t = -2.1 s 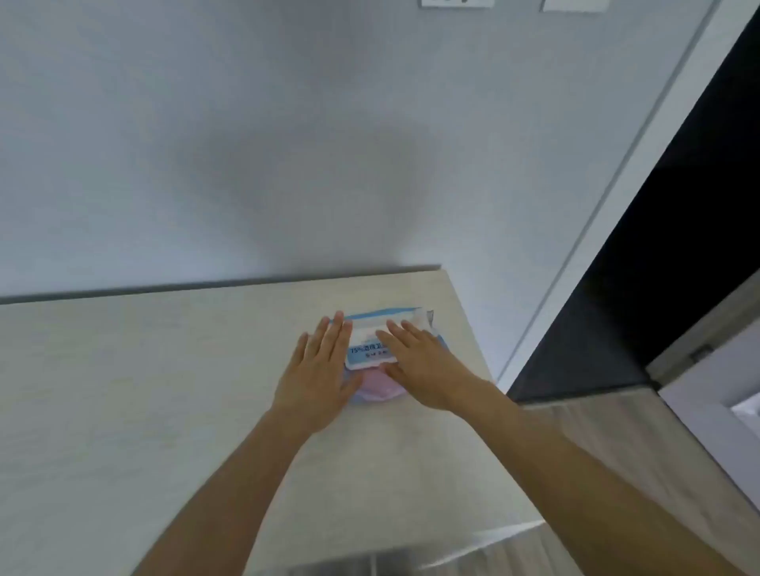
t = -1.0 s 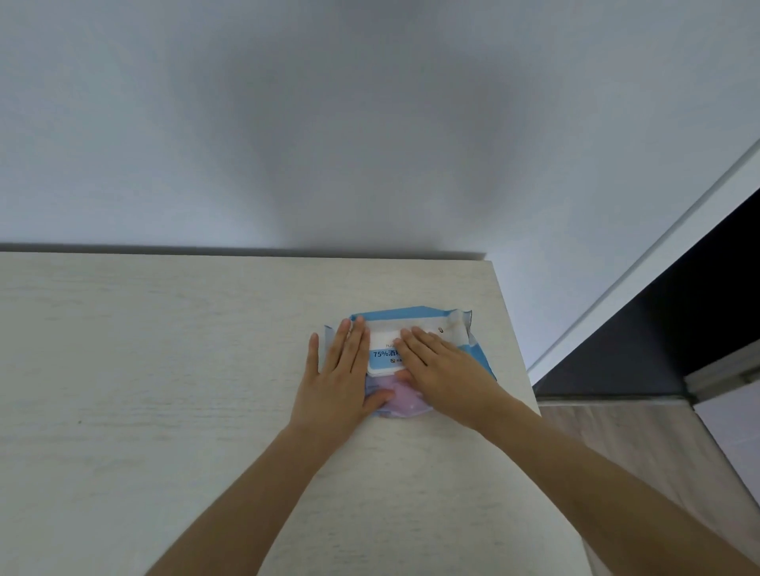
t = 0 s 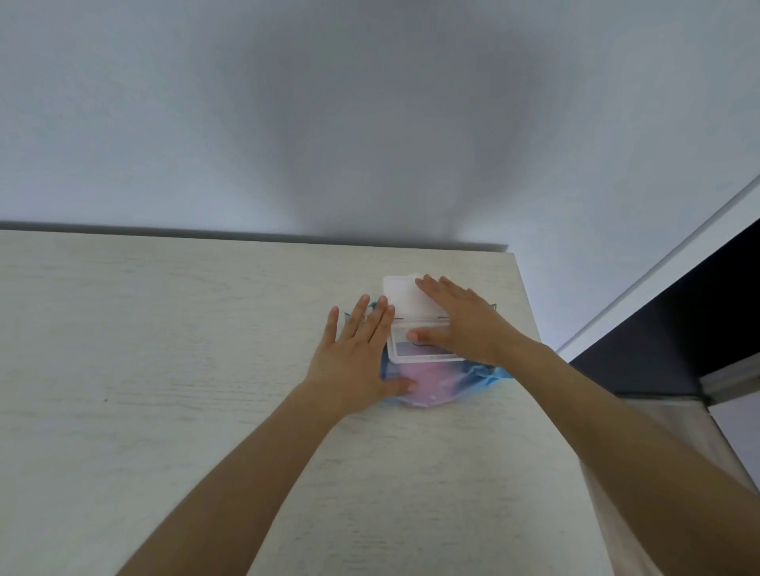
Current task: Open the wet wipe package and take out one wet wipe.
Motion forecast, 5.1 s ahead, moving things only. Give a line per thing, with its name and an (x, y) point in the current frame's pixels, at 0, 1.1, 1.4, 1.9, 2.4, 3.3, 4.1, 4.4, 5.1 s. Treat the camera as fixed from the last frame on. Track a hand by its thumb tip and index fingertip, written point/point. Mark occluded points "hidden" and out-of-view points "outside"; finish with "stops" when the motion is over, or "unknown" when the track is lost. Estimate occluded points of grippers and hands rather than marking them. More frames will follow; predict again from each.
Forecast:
left hand: (418, 377)/(388, 296) (414, 353)/(394, 293) (423, 349)/(410, 294) (410, 339)/(404, 323) (406, 351)/(397, 339) (409, 355)/(396, 341) (408, 352)/(395, 339) (411, 350)/(396, 338) (408, 348)/(390, 305)
right hand: (408, 330)/(418, 277) (435, 343)/(439, 335) (436, 337)/(436, 336) (437, 335)/(433, 325) (424, 343)/(431, 341) (424, 339)/(423, 344) (415, 335)/(415, 341) (414, 346)/(407, 335) (442, 310)/(438, 312)

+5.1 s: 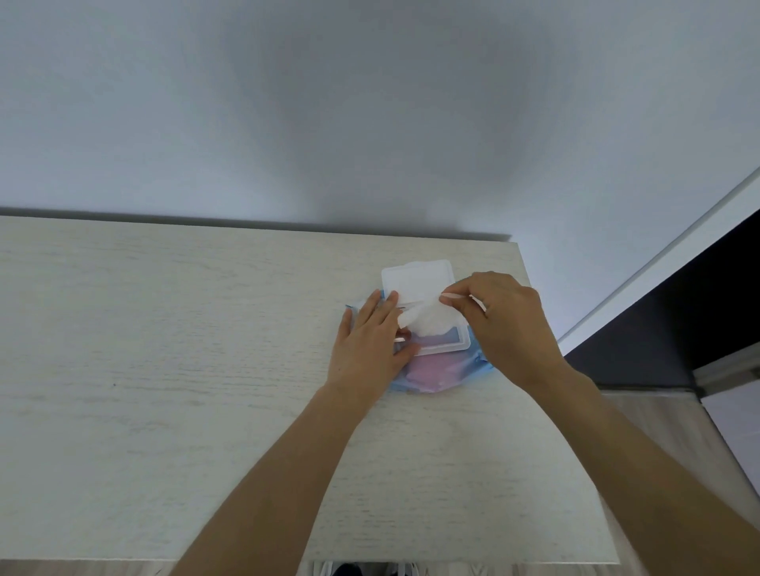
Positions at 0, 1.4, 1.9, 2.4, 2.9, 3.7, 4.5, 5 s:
blue and pink wet wipe package: (427, 338) (429, 338) (435, 340) (429, 337) (428, 338) (430, 339) (421, 357) (420, 355)
white wet wipe: (430, 312) (519, 298) (457, 312) (398, 377) (394, 373) (395, 383) (392, 395) (361, 490)
left hand: (415, 334)/(396, 292) (440, 366)/(436, 319) (495, 313)/(443, 244) (338, 385)/(373, 339) (390, 395)/(365, 346) (383, 397)/(371, 354) (385, 397)/(372, 395) (343, 480)/(357, 460)
right hand: (451, 295)/(446, 297) (546, 246)/(525, 238) (463, 286)/(449, 279) (427, 287)/(430, 253) (412, 269)/(411, 250) (422, 389)/(418, 340) (400, 401)/(406, 361) (421, 414)/(413, 352)

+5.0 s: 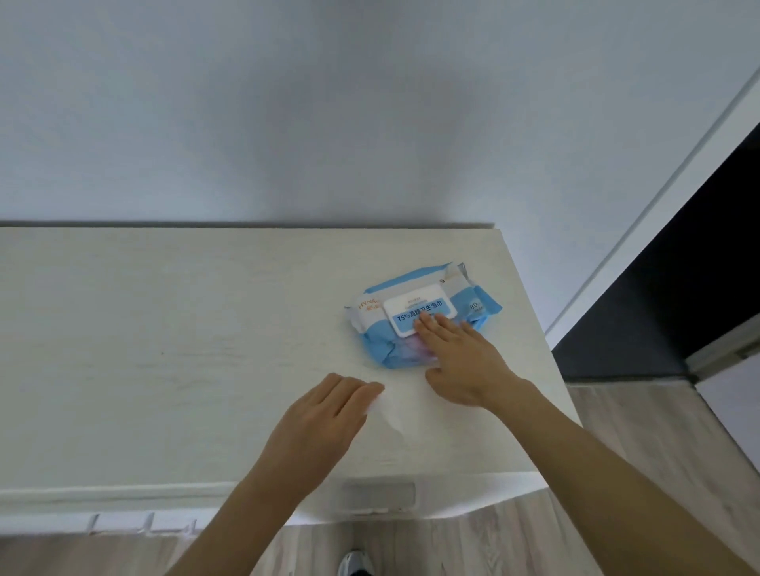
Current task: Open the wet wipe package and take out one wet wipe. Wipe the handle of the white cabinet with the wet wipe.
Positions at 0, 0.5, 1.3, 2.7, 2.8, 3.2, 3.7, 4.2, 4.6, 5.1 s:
white wet wipe: (380, 406) (375, 434) (351, 486) outside outside outside outside outside outside (383, 536)
left hand: (365, 400)/(375, 382) (350, 454)/(378, 432) (338, 468)/(344, 462) (337, 490)/(318, 465) (339, 485)/(317, 464) (340, 485)/(317, 473) (341, 484)/(314, 465) outside/(346, 555) outside (337, 507)/(328, 458)
right hand: (426, 363)/(415, 314) (382, 340)/(387, 294) (329, 473)/(331, 412) outside outside outside outside outside outside (414, 535)/(394, 529)

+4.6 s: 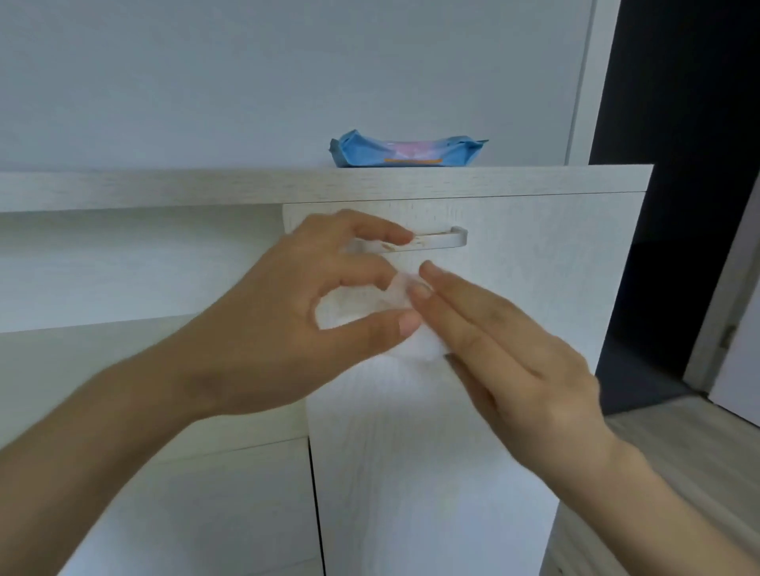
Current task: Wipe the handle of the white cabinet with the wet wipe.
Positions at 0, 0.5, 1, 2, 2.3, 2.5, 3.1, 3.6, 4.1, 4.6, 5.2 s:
white wet wipe: (404, 315) (429, 245) (444, 237) (427, 238) (413, 248) (408, 264) (391, 249) (404, 258) (401, 262) (407, 258) (394, 255)
left hand: (422, 310)/(430, 305) (351, 259)/(332, 155) (357, 248)/(334, 159) (322, 224)/(360, 228) (304, 211)/(374, 239) (328, 276)/(376, 242) (305, 263)/(336, 197) (312, 265)/(342, 203) (313, 270)/(344, 204) stops
right hand: (445, 324)/(427, 275) (474, 253)/(444, 191) (480, 221)/(472, 191) (511, 247)/(477, 217) (489, 259)/(451, 228) (444, 268)/(422, 234) (382, 259)/(398, 233) (399, 242)/(406, 241) (398, 243)/(411, 244) (410, 261)/(400, 239) (395, 250)/(393, 238)

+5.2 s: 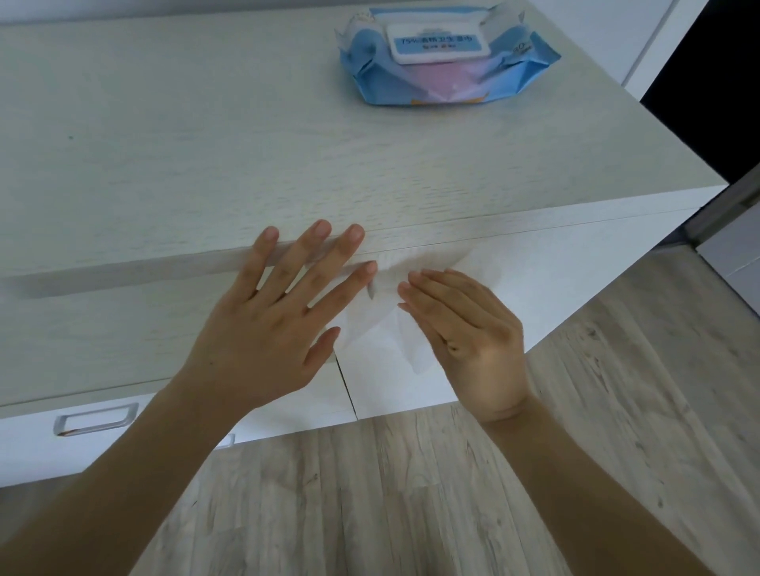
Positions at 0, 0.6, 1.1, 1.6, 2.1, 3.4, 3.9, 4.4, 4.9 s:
white wet wipe: (410, 303) (403, 298) (405, 297) (415, 295) (423, 293) (411, 292) (405, 292) (395, 293) (409, 293)
left hand: (332, 307)/(365, 247) (321, 301)/(355, 241) stops
right hand: (411, 295)/(410, 283) (405, 291)/(406, 279) (406, 295)/(401, 281) (400, 296)/(390, 280) (428, 291)/(426, 277) (397, 291)/(409, 280) (389, 292)/(407, 281) (375, 290)/(394, 287) (399, 293)/(415, 282)

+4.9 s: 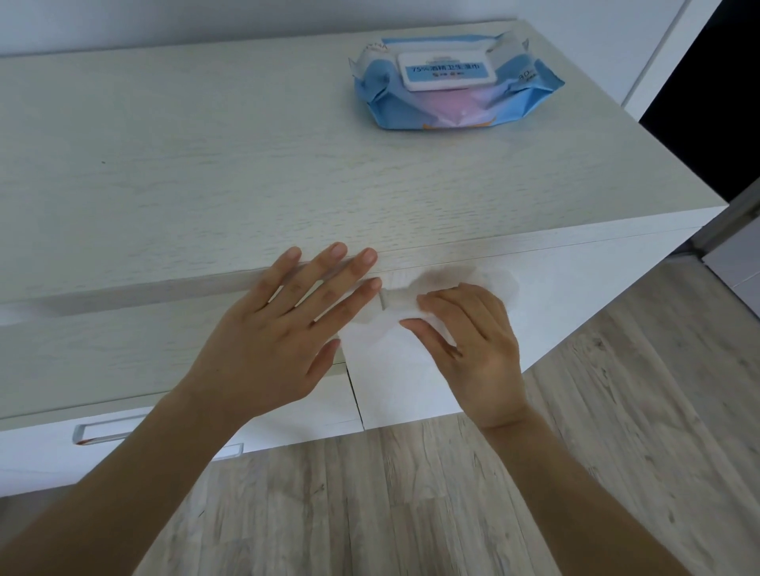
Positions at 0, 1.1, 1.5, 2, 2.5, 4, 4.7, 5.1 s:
white wet wipe: (422, 309) (447, 393) (248, 473) (68, 489) (85, 447) (104, 434) (97, 448) (95, 439)
left hand: (334, 319)/(371, 261) (252, 353)/(286, 282) (16, 448)/(57, 378) outside (46, 445)/(58, 401) (57, 442)/(51, 403) stops
right hand: (412, 309)/(427, 298) (466, 353)/(456, 332) (267, 436)/(269, 407) (94, 457)/(98, 439) (99, 425)/(107, 412) (81, 438)/(85, 435) (70, 445)/(96, 441) (63, 442)/(90, 442)

